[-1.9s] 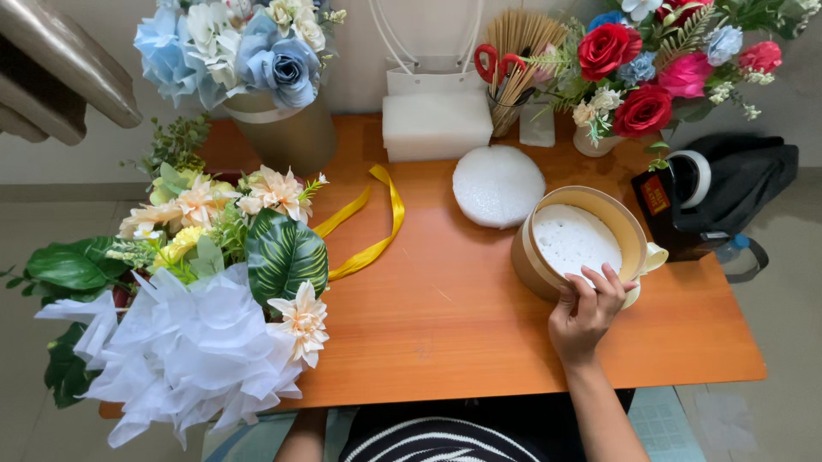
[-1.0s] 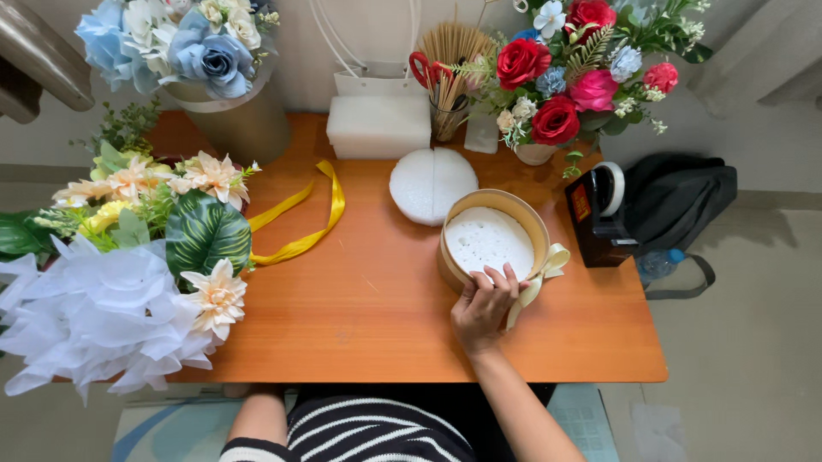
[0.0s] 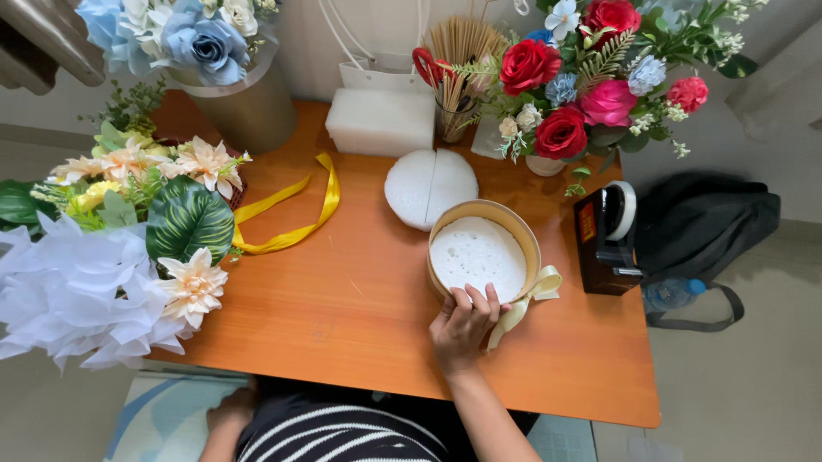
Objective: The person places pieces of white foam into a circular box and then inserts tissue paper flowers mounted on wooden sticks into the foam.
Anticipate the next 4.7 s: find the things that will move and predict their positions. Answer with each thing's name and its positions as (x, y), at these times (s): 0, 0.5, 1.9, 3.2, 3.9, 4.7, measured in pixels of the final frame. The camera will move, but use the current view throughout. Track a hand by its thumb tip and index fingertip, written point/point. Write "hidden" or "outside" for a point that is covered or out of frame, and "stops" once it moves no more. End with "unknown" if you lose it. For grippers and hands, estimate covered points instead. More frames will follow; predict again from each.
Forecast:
round tan box with ribbon bow: (483, 257) (448, 247) (275, 264) (296, 270) (270, 259) (270, 259)
white semicircular foam piece: (455, 184) (455, 184) (455, 184) (451, 205) (382, 268) (373, 279)
left hand: (263, 397)/(255, 385) (250, 432)/(231, 401) (296, 306)/(298, 272) (300, 312)/(298, 255) (336, 304)/(323, 238) (363, 270)/(355, 211)
right hand: (457, 296)/(455, 291) (447, 296)/(450, 295) (396, 314)/(393, 303) (453, 209)/(472, 197) (386, 279)/(398, 253) (395, 262)/(394, 240)

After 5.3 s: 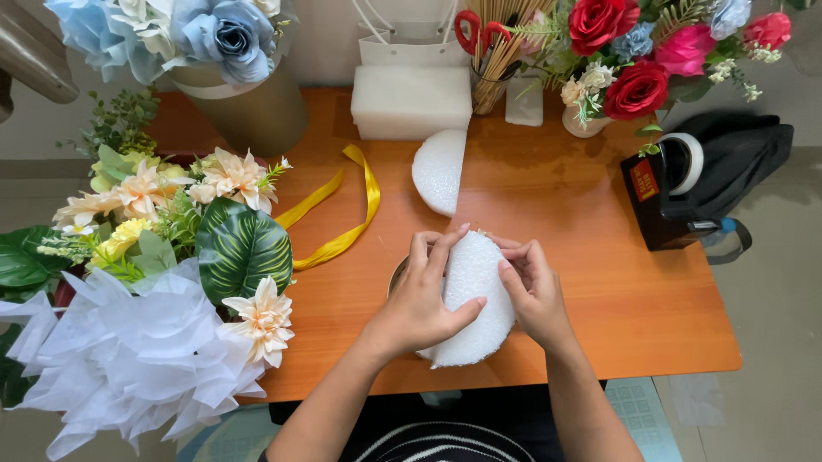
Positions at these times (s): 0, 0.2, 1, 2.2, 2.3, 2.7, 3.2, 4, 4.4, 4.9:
round tan box with ribbon bow: (452, 298) (452, 298) (452, 298) (446, 262) (448, 264) (447, 263) (444, 262) (441, 261) (440, 262) (449, 263)
white semicircular foam piece: (474, 298) (471, 290) (462, 243) (466, 266) (466, 265) stops
left hand: (477, 306)/(466, 226) (475, 276)/(471, 219) (463, 219)/(468, 172) (474, 270)/(454, 223) (473, 262)/(446, 218) (474, 252)/(424, 215) (471, 252)/(432, 229) (471, 264)/(433, 239) (467, 268)/(433, 248) (475, 266)/(435, 237)
right hand: (501, 262)/(500, 260) (491, 257)/(491, 229) (494, 216)/(490, 188) (514, 268)/(508, 237) (513, 268)/(507, 237) (511, 268)/(503, 236) (510, 268)/(501, 238) (508, 270)/(500, 237) (508, 271)/(502, 237) (518, 277)/(507, 238)

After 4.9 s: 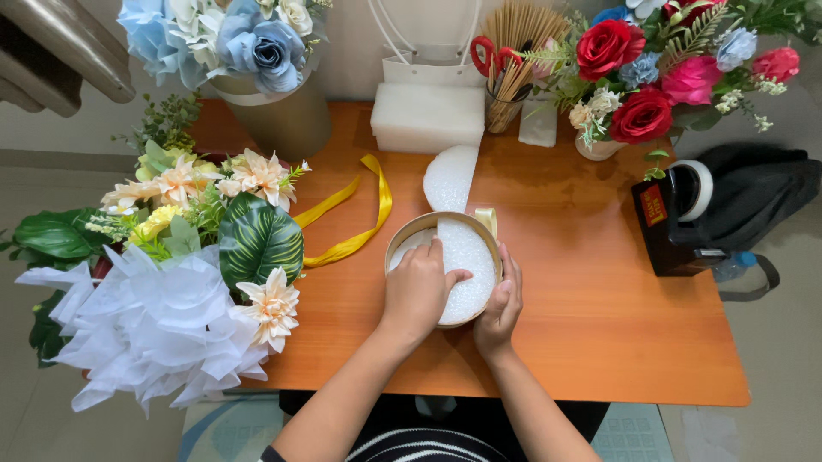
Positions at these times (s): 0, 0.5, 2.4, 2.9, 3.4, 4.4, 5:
white semicircular foam piece: (450, 178) (450, 178) (450, 178) (450, 178) (450, 178) (434, 159) (420, 250)
left hand: (470, 273)/(434, 243) (298, 375)/(260, 400) unknown
right hand: (509, 285)/(502, 248) (516, 284)/(507, 250) (518, 292)/(513, 256) (540, 339)/(534, 324) (521, 329)/(515, 324) (496, 285)/(497, 240) (505, 292)/(509, 247)

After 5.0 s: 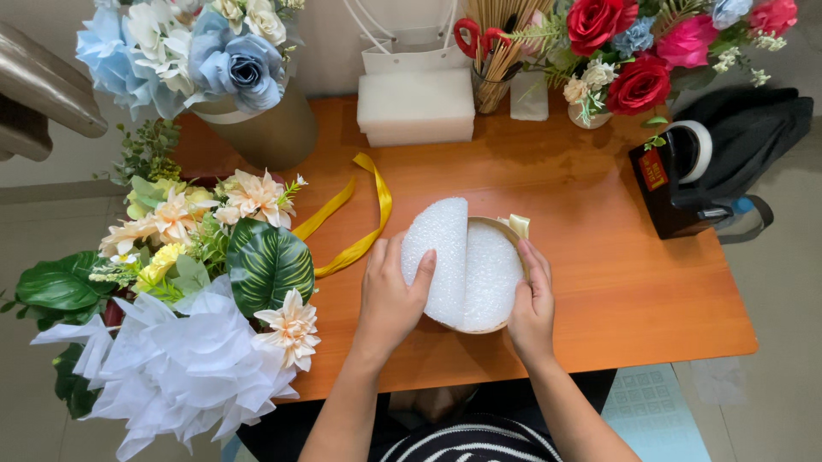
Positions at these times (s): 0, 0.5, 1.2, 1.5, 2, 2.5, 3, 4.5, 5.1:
white semicircular foam piece: (437, 259) (449, 265) (448, 265) (447, 264) (452, 267) (455, 267) (456, 267) (457, 255) (434, 253)
left hand: (430, 251)/(413, 234) (444, 253)/(428, 244) (443, 251)/(425, 240) (445, 247)/(426, 238) (443, 250)/(435, 220) (445, 250)/(433, 217) (444, 251)/(428, 220) (471, 247)/(442, 209) (433, 245)/(399, 215)
right hand: (523, 286)/(523, 242) (522, 285)/(523, 242) (466, 294)/(484, 223) (466, 294)/(474, 231) (464, 295)/(472, 232) (466, 291)/(470, 231) (466, 279)/(470, 234) (514, 233)/(497, 221) (461, 219)/(451, 187)

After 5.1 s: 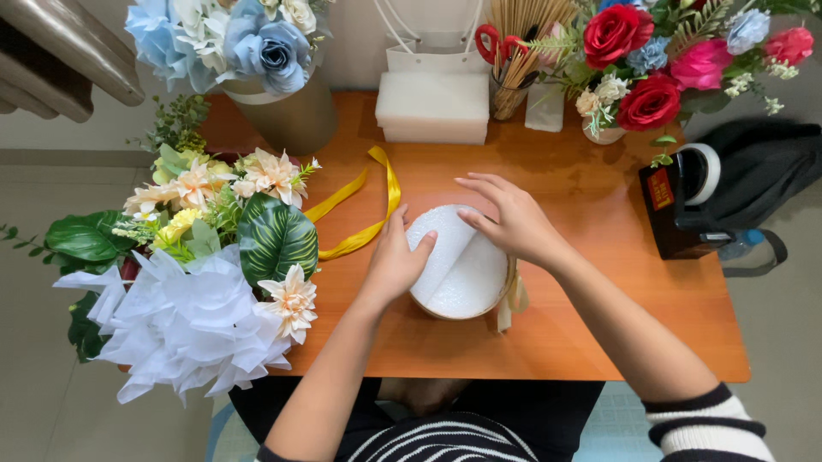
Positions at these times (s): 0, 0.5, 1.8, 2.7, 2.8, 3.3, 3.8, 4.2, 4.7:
round tan box with ribbon bow: (461, 263) (469, 278) (473, 279) (476, 283) (475, 282) (466, 280) (468, 279) (468, 281) (468, 274)
white semicircular foam piece: (435, 246) (460, 248) (462, 252) (464, 254) (464, 251) (459, 254) (460, 250) (462, 253) (460, 245)
left hand: (434, 237)/(405, 206) (460, 234)/(451, 227) (453, 238)/(439, 232) (458, 267)/(432, 237) (457, 266)/(429, 243) (466, 297)/(443, 247) (452, 262)/(448, 244) (463, 301)/(446, 238) (458, 263)/(452, 236)
right hand: (463, 213)/(457, 182) (472, 240)/(477, 219) (473, 243)/(483, 228) (476, 276)/(491, 236) (479, 273)/(492, 234) (471, 294)/(473, 249) (476, 280)/(468, 230) (479, 272)/(474, 234) (464, 249)/(450, 229)

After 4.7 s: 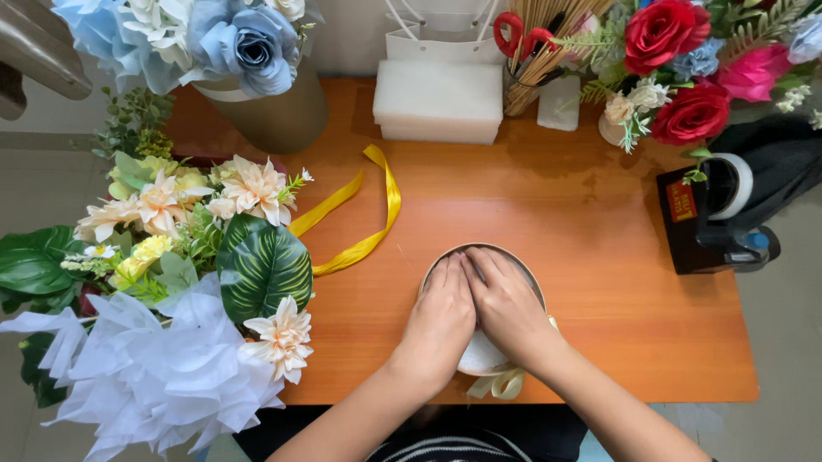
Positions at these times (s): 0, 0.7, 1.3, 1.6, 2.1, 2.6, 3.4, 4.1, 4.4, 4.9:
white semicircular foam piece: (473, 277) (501, 301) stops
left hand: (470, 297)/(463, 266) (434, 298)/(414, 270) (442, 272)/(446, 259) (442, 272)/(447, 261) (488, 307)/(464, 249) (488, 301)/(459, 262) (453, 299)/(445, 259) (471, 327)/(437, 261) (464, 323)/(439, 259) (487, 366)/(475, 329)
right hand: (478, 282)/(461, 258) (526, 298)/(529, 267) (527, 330)/(527, 271) (527, 335)/(528, 268) (493, 327)/(506, 245) (490, 318)/(494, 250) (485, 307)/(495, 252) (491, 334)/(508, 257) (493, 331)/(513, 260) (486, 356)/(519, 273)

